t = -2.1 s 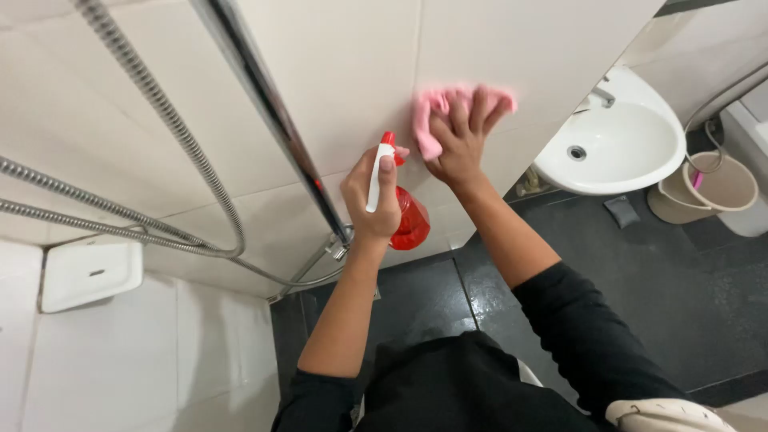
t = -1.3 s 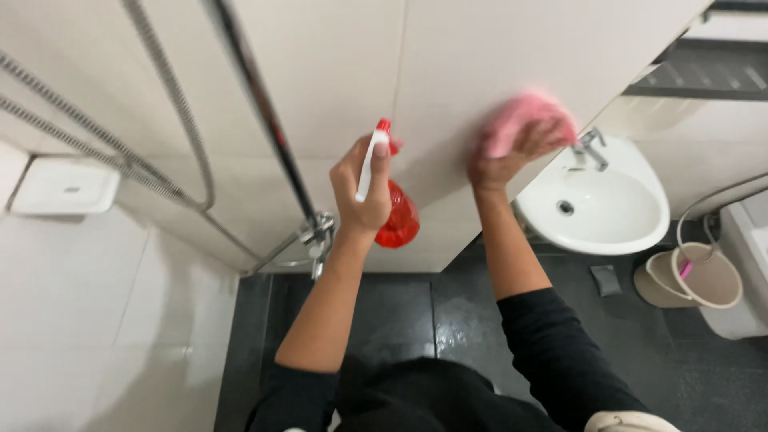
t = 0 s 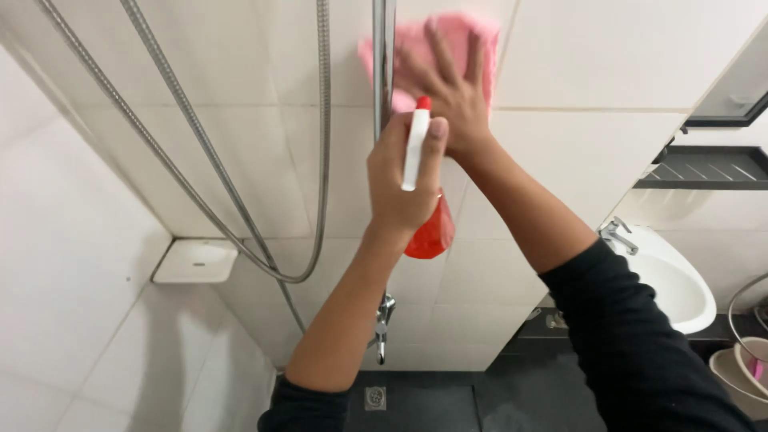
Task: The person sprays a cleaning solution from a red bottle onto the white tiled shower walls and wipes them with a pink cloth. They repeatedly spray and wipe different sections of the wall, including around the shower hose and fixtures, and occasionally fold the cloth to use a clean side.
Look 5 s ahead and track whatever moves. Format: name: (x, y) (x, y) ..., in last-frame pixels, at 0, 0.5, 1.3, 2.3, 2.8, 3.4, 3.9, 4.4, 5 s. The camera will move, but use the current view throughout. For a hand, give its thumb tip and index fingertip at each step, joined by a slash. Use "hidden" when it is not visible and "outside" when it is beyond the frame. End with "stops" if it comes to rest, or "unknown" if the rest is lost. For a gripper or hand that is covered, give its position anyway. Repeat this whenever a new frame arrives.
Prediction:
red spray bottle: (428, 218) (332, 236) (196, 172) (192, 170) (212, 164) (222, 183) (238, 177) (229, 198) (144, 329)
pink cloth: (432, 54) (413, 57) (379, 63) hidden hidden (265, 35) (258, 83) (242, 97) (185, 246)
chrome handheld shower head with hose: hidden hidden hidden hidden (376, 57) (376, 57) (376, 57) (344, 200) (317, 318)
left hand: (437, 124)/(432, 134) (306, 139)/(326, 149) (174, 40)/(227, 80) (156, 58)/(219, 96) (184, 45)/(241, 76) (210, 91)/(242, 79) (231, 84)/(269, 75) (219, 111)/(259, 99) (149, 267)/(201, 245)

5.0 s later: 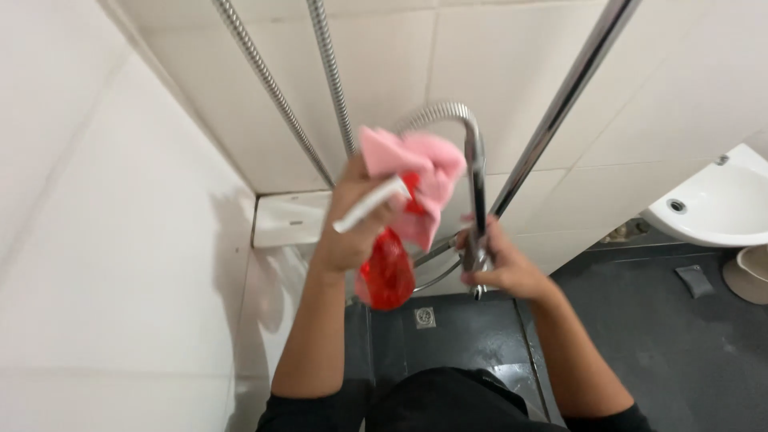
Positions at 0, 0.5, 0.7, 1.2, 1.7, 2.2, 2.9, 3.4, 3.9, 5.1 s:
red spray bottle: (385, 264) (384, 342) (377, 355) (375, 368) (347, 369) (351, 368) (390, 358) (499, 227) (519, 45) (436, 58)
pink cloth: (418, 174) (407, 274) (392, 286) (380, 298) (339, 301) (340, 306) (396, 290) (521, 159) (578, 122) hidden
chrome handheld shower head with hose: (478, 250) (426, 313) hidden hidden hidden (387, 313) (399, 315) (414, 317) stops
left hand: (399, 197)/(416, 174) (413, 285)/(412, 275) (396, 296)/(395, 288) (387, 316)/(386, 307) (355, 319)/(353, 308) (348, 323)/(350, 315) (400, 310)/(398, 292) (510, 162)/(504, 131) outside outside
right hand: (466, 280)/(463, 219) (418, 291)/(415, 283) (398, 295)/(398, 288) (398, 318)/(402, 312) (397, 322)/(392, 320) (369, 300)/(367, 303) (395, 302)/(382, 290) (512, 173)/(491, 159) (591, 137)/(572, 110) unknown

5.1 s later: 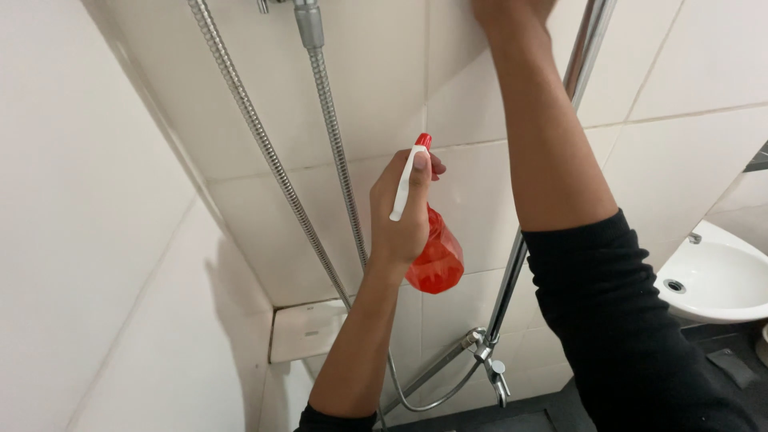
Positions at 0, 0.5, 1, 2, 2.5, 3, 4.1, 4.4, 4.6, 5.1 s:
red spray bottle: (433, 246) (428, 255) (420, 258) (508, 224) (510, 221) (493, 246) (367, 275) (358, 278) (334, 271) (323, 291)
pink cloth: hidden hidden outside (675, 191) (542, 87) (654, 86) (348, 115) (365, 146) (376, 165) (297, 149)
left hand: (418, 155)/(440, 171) (416, 164)/(437, 180) (407, 175)/(428, 186) (503, 114)/(510, 140) (504, 117)/(508, 133) (477, 155)/(479, 172) (340, 195)/(353, 202) (320, 198)/(341, 204) (292, 190)/(318, 193) (274, 210)/(291, 207)

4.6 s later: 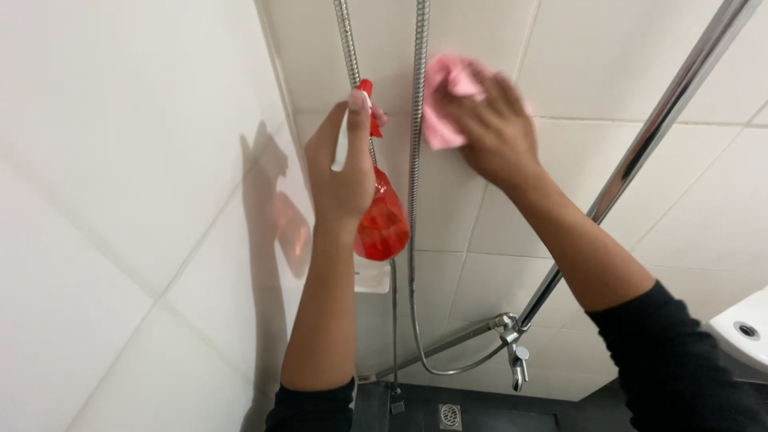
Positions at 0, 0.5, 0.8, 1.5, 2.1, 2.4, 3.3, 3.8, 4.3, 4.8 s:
red spray bottle: (379, 206) (360, 227) (352, 225) (358, 238) (354, 230) (347, 221) (353, 224) (347, 227) (362, 256) (460, 346)
pink cloth: (449, 96) (362, 56) (394, 46) (404, 31) (412, 18) outside outside (300, 15) (371, 149) (548, 371)
left hand: (354, 96)/(379, 111) (327, 116)/(343, 122) (318, 109)/(338, 127) (327, 131)/(347, 148) (317, 117)/(344, 133) (311, 112)/(335, 125) (320, 113)/(338, 123) (320, 124)/(334, 134) (345, 172)/(357, 178) (443, 293)/(449, 290)
right hand: (444, 119)/(438, 90) (365, 83)/(378, 33) (407, 74)/(401, 25) (287, 3)/(310, 17) outside (336, 17)/outside (288, 18)/outside (320, 51)/outside (388, 169)/(370, 141) (560, 350)/(537, 355)

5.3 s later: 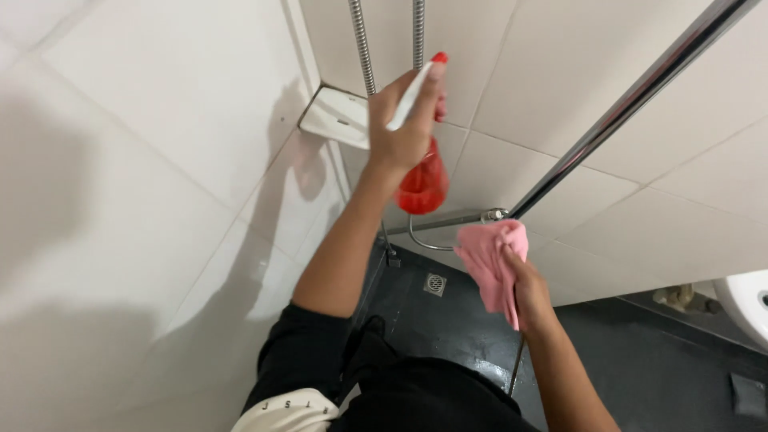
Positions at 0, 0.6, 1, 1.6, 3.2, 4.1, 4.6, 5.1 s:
red spray bottle: (422, 170) (420, 155) (402, 154) (324, 90) (316, 113) (325, 130) (313, 126) (348, 166)
pink cloth: (492, 262) (494, 172) outside outside hidden outside (471, 44) (461, 104)
left hand: (440, 72)/(447, 101) (440, 73)/(440, 101) (417, 93)/(419, 114) (325, 8)/(351, 33) (326, 54)/(350, 78) (342, 67)/(365, 89) (323, 71)/(345, 89) (371, 126)/(388, 140)
right hand: (510, 250)/(491, 250) (515, 163)/(506, 151) outside outside unknown

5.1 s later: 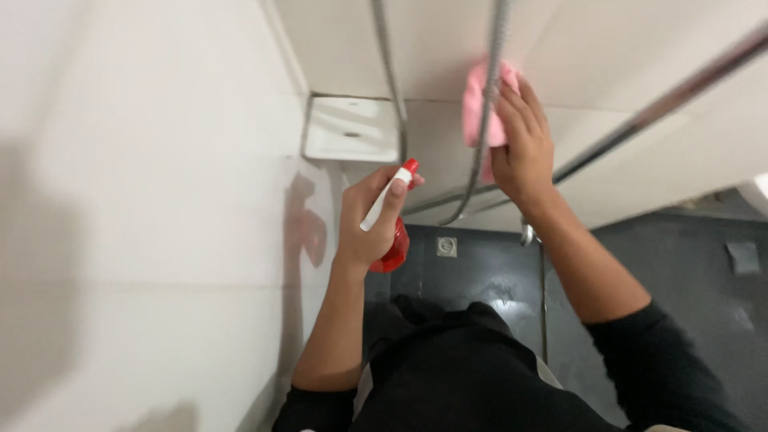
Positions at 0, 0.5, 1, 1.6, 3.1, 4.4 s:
red spray bottle: (391, 240) (631, 321) (566, 235) (365, 121) (388, 76) (388, 76)
pink cloth: (484, 108) (631, 323) (597, 251) (448, 248) (633, 254) (740, 261)
left hand: (400, 176)/(416, 177) (719, 293)/(705, 269) (623, 255)/(589, 224) (396, 126)/(347, 109) (668, 241)/(659, 211) (713, 265)/(715, 249)
right hand: (494, 129)/(488, 102) (657, 288)/(619, 271) (605, 235)/(570, 230) (454, 242)/(442, 233) (659, 231)/(659, 213) outside

